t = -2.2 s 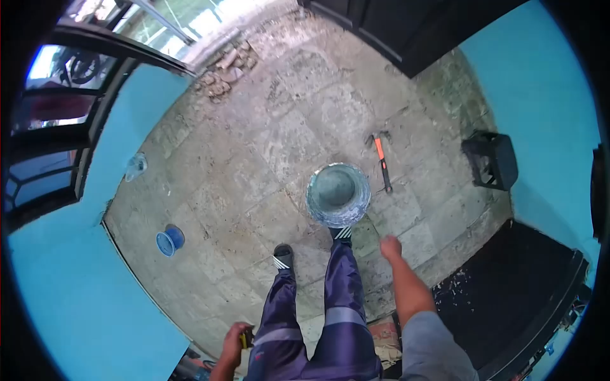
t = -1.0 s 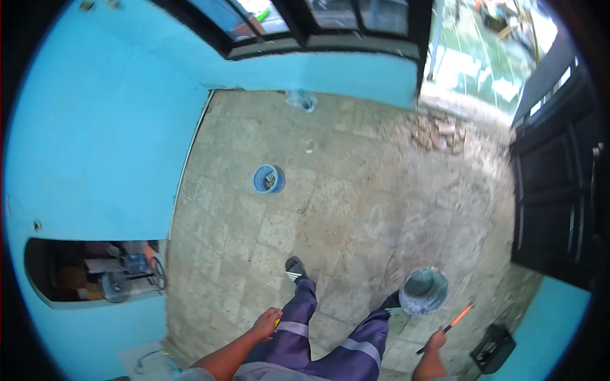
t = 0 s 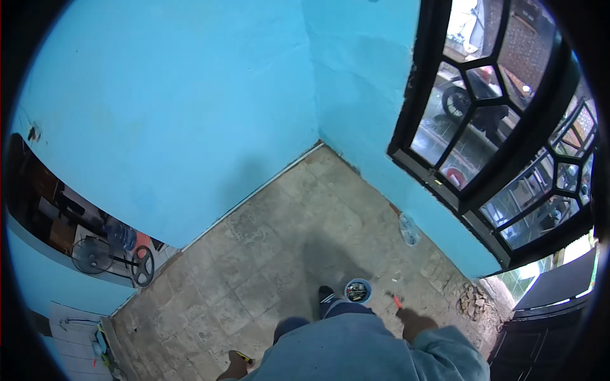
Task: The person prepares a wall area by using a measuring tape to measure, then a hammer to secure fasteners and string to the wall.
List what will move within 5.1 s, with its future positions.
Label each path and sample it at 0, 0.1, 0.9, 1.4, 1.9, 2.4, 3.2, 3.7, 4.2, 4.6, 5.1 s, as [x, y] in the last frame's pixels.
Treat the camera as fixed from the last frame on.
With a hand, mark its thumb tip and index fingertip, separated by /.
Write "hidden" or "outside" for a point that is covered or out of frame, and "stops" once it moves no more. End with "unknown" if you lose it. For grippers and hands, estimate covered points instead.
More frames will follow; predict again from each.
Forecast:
claw hammer with orange and black handle: [397, 303] [389, 276] [337, 190] [335, 188] [336, 176] [369, 200] stops
yellow and black tape measure: [247, 359] [245, 353] hidden hidden hidden [319, 186] [325, 198] [329, 205] stops
small blue bucket of nails: [357, 291] [357, 291] [357, 291] [357, 291] [357, 291] hidden hidden [381, 206] [348, 186] stops
left hand: [233, 347]/[240, 348] [230, 340]/[236, 340] [277, 197]/[273, 200] [294, 180]/[292, 182] [271, 184]/[268, 186] [325, 182]/[321, 182] [330, 206]/[333, 202] [336, 196]/[338, 193] [338, 178]/[338, 178] stops
right hand: [396, 315]/[398, 315] [389, 287]/[392, 288] [335, 203]/[349, 206] [344, 201]/[348, 205] [339, 187]/[342, 191] [364, 209]/[368, 211] [374, 261]/[378, 267] [367, 208]/[369, 206] [345, 191]/[345, 190] [347, 185]/[346, 182] [348, 185]/[348, 184]

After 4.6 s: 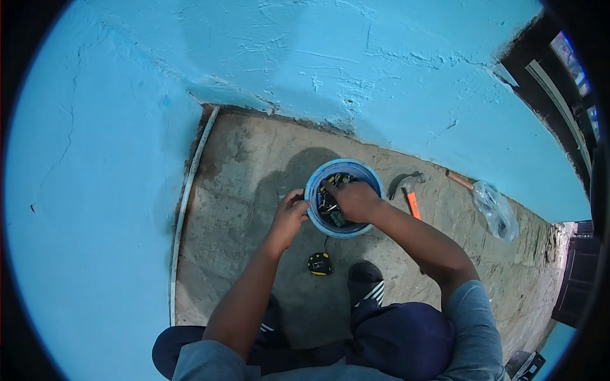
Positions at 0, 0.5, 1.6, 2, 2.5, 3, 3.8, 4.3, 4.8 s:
small blue bucket of nails: [344, 198] [346, 198] [365, 208] [366, 208] [365, 208] [370, 211] stops
left hand: [308, 201]/[308, 192] [310, 202]/[311, 192] [332, 205]/[333, 189] [333, 205]/[335, 189] [333, 204]/[333, 190] [339, 208]/[338, 191] [338, 205]/[338, 187] [347, 207]/[347, 191] [348, 195]/[348, 186]
right hand: [346, 207]/[337, 193] [351, 208]/[347, 199] [355, 215]/[349, 206] [372, 224]/[367, 219] [369, 225]/[366, 220] [353, 215]/[344, 194] [381, 228]/[381, 227] [364, 214]/[356, 202] [384, 235]/[386, 233]

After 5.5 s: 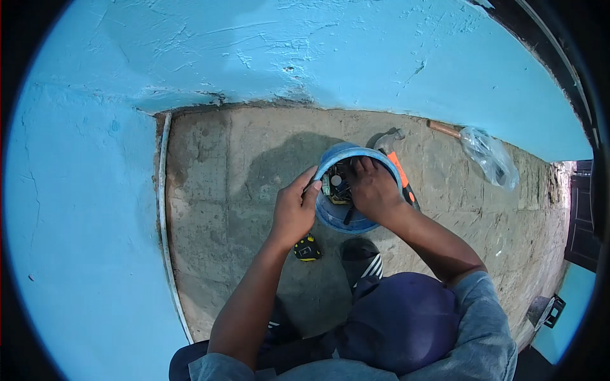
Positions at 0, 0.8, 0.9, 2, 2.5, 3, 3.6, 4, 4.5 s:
small blue bucket of nails: [356, 188] [356, 189] [355, 189] [356, 185] [357, 188] [351, 184] [357, 184] [358, 183] [347, 178]
right hand: [356, 186]/[350, 171] [368, 219]/[371, 215] [369, 222]/[371, 218] [380, 213]/[369, 207] [351, 182]/[351, 181] [333, 199]/[326, 182] [364, 212]/[367, 205] [345, 184]/[340, 180] [343, 184]/[335, 179]

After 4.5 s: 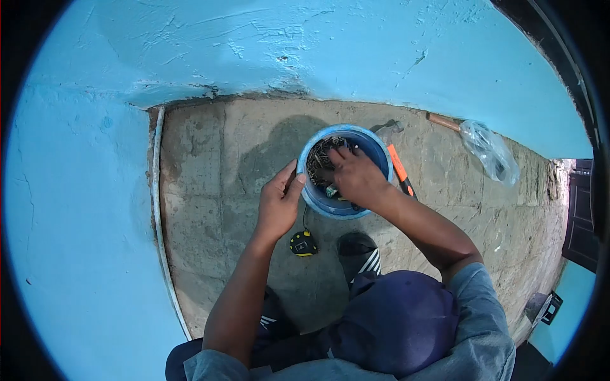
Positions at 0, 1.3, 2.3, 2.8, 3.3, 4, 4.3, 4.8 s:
small blue bucket of nails: [344, 171] [353, 175] [359, 178] [360, 179] [344, 163] [339, 159] stops
metal nail: hidden hidden hidden hidden [340, 164] [307, 145] [233, 143] [192, 130]
left hand: [304, 176]/[303, 158] [314, 172]/[313, 156] [323, 178]/[319, 160] [325, 177]/[321, 160] [304, 161]/[302, 148] [317, 152]/[324, 150] [232, 148]/[235, 144] [195, 132]/[196, 130]
right hand: [339, 178]/[331, 172] [369, 192]/[368, 187] [366, 188]/[364, 183] [349, 176]/[349, 175] [359, 172]/[356, 162] [385, 168]/[388, 155] [394, 174]/[402, 168] [412, 176]/[416, 168]

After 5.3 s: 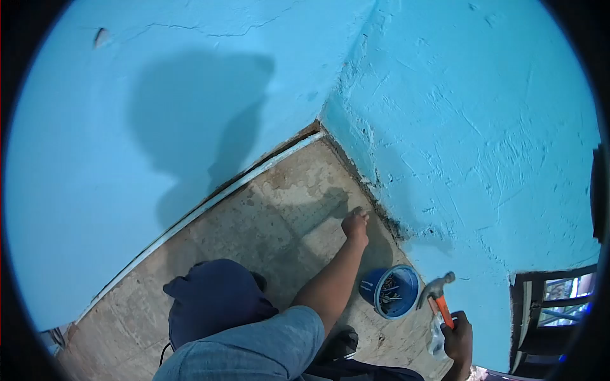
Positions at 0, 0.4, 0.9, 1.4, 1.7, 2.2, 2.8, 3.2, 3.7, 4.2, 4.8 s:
claw hammer with orange and black handle: [444, 311] [375, 288] [364, 291] [343, 288] [346, 285] [352, 262] [343, 267] stops
yellow and black tape measure: [321, 315] [321, 315] [321, 315] [321, 315] [321, 315] [321, 315] [316, 315] [355, 286] [414, 231] [440, 220] [525, 231]
metal nail: [364, 213] [362, 207] [325, 162] [326, 143] [324, 143] hidden hidden hidden [399, 191] hidden hidden
left hand: [359, 209]/[363, 210] [365, 206]/[366, 206] [329, 162]/[328, 160] [326, 143]/[325, 142] [324, 143]/[322, 142] [323, 153]/[326, 151] [331, 169]/[335, 173] [348, 179]/[353, 181] [404, 196]/[394, 200] [429, 213]/[429, 208] [335, 146]/[335, 147]
right hand: [442, 329]/[450, 322] [387, 318]/[397, 305] [374, 316]/[382, 306] [353, 306]/[357, 298] [358, 306]/[361, 298] [352, 286]/[358, 278] [322, 310]/[321, 293] [322, 316]/[321, 307] [401, 225]/[409, 222] [428, 219]/[439, 199] [514, 246]/[518, 224]

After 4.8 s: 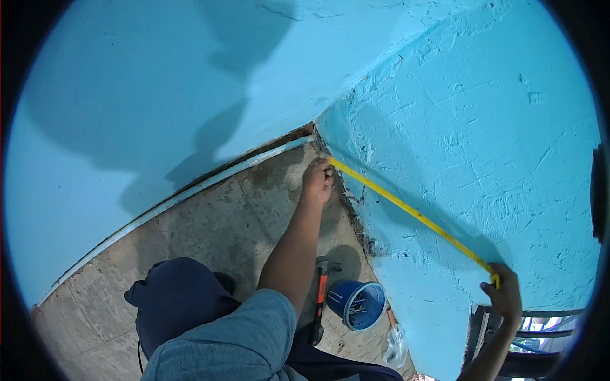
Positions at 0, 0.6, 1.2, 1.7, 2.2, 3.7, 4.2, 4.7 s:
yellow and black tape measure: [498, 278] [492, 150] [488, 115] [480, 99] [479, 94] stops
left hand: [330, 158]/[329, 159] [323, 158]/[325, 159] [325, 143]/[328, 146] stops
right hand: [485, 288]/[491, 269] [488, 148]/[493, 153] [481, 110]/[486, 115] [474, 93]/[480, 98] [472, 88]/[477, 91] [472, 92]/[476, 89] stops

